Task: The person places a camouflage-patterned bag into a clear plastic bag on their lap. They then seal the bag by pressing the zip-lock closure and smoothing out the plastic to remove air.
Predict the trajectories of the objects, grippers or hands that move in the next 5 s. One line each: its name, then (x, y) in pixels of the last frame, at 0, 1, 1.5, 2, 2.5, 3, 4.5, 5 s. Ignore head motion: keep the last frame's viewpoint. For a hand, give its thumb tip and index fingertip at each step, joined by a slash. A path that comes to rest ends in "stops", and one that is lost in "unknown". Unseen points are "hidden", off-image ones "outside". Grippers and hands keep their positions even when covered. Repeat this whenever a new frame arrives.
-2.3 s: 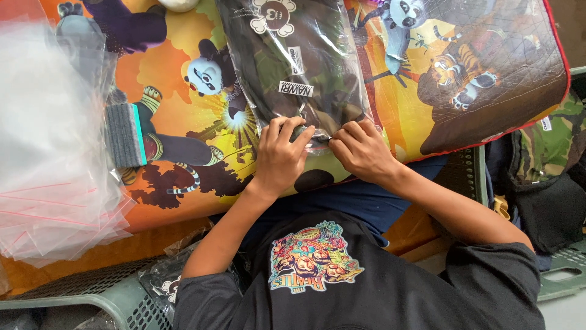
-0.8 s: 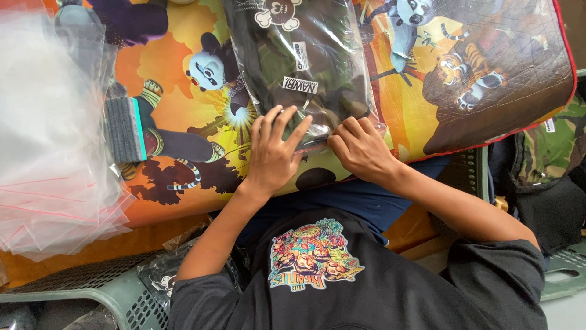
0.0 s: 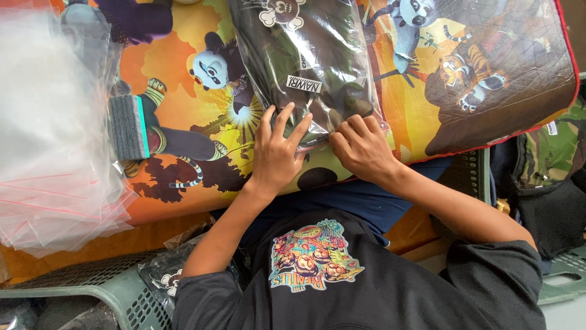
left hand: (302, 146)/(310, 116) (300, 145)/(310, 116) (301, 145)/(311, 116) (300, 146)/(310, 117) (301, 145)/(311, 116) (301, 145)/(311, 116) (300, 146)/(312, 115) (289, 142)/(288, 116)
right hand: (333, 135)/(339, 139) (333, 137)/(338, 141) (329, 138)/(336, 141) (328, 140)/(335, 141) (327, 140)/(332, 142) (327, 139)/(334, 142) (322, 139)/(327, 142) (323, 140)/(326, 143)

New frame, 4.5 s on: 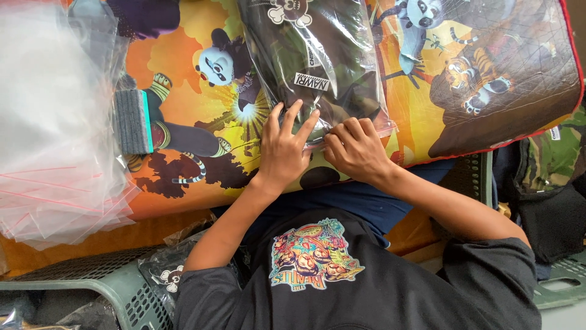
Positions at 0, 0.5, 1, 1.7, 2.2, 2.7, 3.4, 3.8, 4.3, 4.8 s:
camouflage pouch in clear zip-lock bag: (312, 53) (313, 54) (319, 55) (323, 55) stops
left hand: (305, 145)/(318, 113) (294, 140)/(294, 114) (287, 152)/(289, 132) (291, 148)/(306, 133) (291, 149)/(306, 134) (292, 149)/(306, 134) stops

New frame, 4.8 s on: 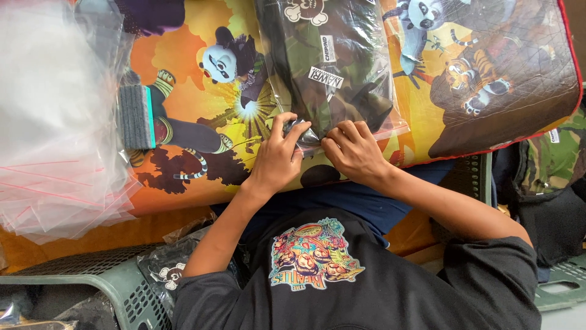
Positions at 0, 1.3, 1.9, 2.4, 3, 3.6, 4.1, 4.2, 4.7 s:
camouflage pouch in clear zip-lock bag: (328, 52) (327, 53) (327, 52) (328, 53) (328, 51) (327, 56) (326, 56) (326, 56) (287, 91)
left hand: (294, 149)/(309, 126) (294, 148)/(309, 126) (296, 148)/(310, 126) (296, 147)/(311, 126) (297, 159)/(307, 122) (297, 162)/(307, 124) (297, 162)/(308, 124) (296, 163)/(306, 126) (265, 154)/(250, 125)
right hand: (326, 138)/(331, 144) (319, 143)/(324, 146) (318, 142)/(323, 146) (318, 143)/(323, 147) (312, 146)/(318, 147) (306, 147)/(313, 147) (301, 150)/(309, 146) (299, 151)/(306, 146) (293, 109)/(298, 62)

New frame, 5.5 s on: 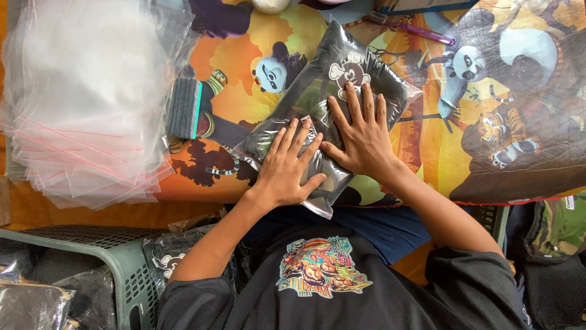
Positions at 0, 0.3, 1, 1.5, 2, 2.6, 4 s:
camouflage pouch in clear zip-lock bag: (328, 119) (327, 121) (327, 117) (385, 109) (381, 110) (360, 127) (362, 127)
left hand: (327, 177)/(323, 133) (324, 177)/(321, 134) (350, 178)/(323, 113) (373, 172)/(376, 122) (399, 165)/(399, 131) (359, 119)/(359, 99) (363, 110)/(384, 86)
right hand: (319, 145)/(329, 99) (318, 146)/(330, 100) (338, 100)/(341, 64) (438, 82)/(455, 81) (424, 101)/(400, 100) (351, 158)/(358, 127) (343, 153)/(372, 108)

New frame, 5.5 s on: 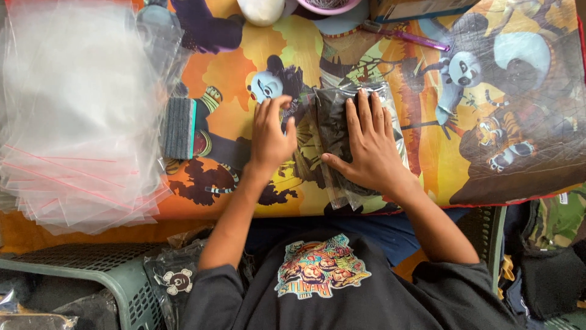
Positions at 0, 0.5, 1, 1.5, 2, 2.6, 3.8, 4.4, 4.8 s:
camouflage pouch in clear zip-lock bag: (355, 142) (362, 142) (363, 141) (363, 140) (363, 140) (363, 139) (369, 145) (371, 145) (369, 140)
left hand: (292, 119)/(293, 102) (318, 106)/(316, 100) (308, 94)/(314, 99) (311, 91)/(314, 96) (310, 94)/(310, 101) (313, 96)/(309, 103) (321, 108)/(315, 109) (325, 132)/(321, 134) (331, 127)/(334, 131)
right hand: (320, 156)/(348, 99) (325, 162)/(346, 104) (327, 157)/(348, 106) (327, 156)/(347, 105) (328, 157)/(346, 107) (329, 158)/(346, 107) (349, 166)/(362, 117) (353, 163)/(363, 121) (383, 158)/(391, 115)

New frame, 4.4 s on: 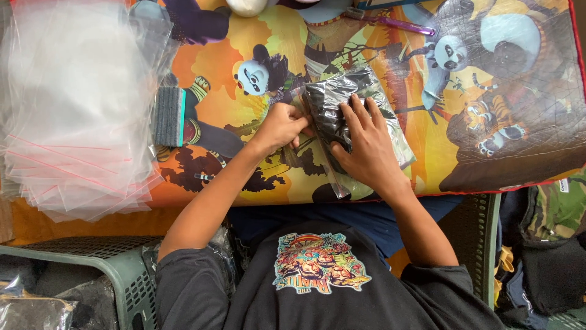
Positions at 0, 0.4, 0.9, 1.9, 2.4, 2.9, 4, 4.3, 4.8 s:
camouflage pouch in clear zip-lock bag: (354, 130) (350, 124) (380, 113) (384, 113) (385, 109) (383, 112) (391, 107) (397, 109) (406, 110)
left hand: (310, 119)/(307, 122) (314, 113)/(317, 117) (303, 134)/(302, 140) (304, 119)/(304, 124) (297, 116)/(300, 121) (296, 118)/(297, 123) (358, 165)/(364, 140) (378, 168)/(378, 150) (386, 165)/(390, 154)
right hand: (335, 148)/(343, 105) (361, 140)/(368, 97) (353, 142)/(357, 117) (322, 173)/(331, 173) (311, 142)/(310, 109) (308, 144)/(309, 109) (367, 167)/(370, 167) (387, 165)/(397, 166) (393, 163)/(394, 166)

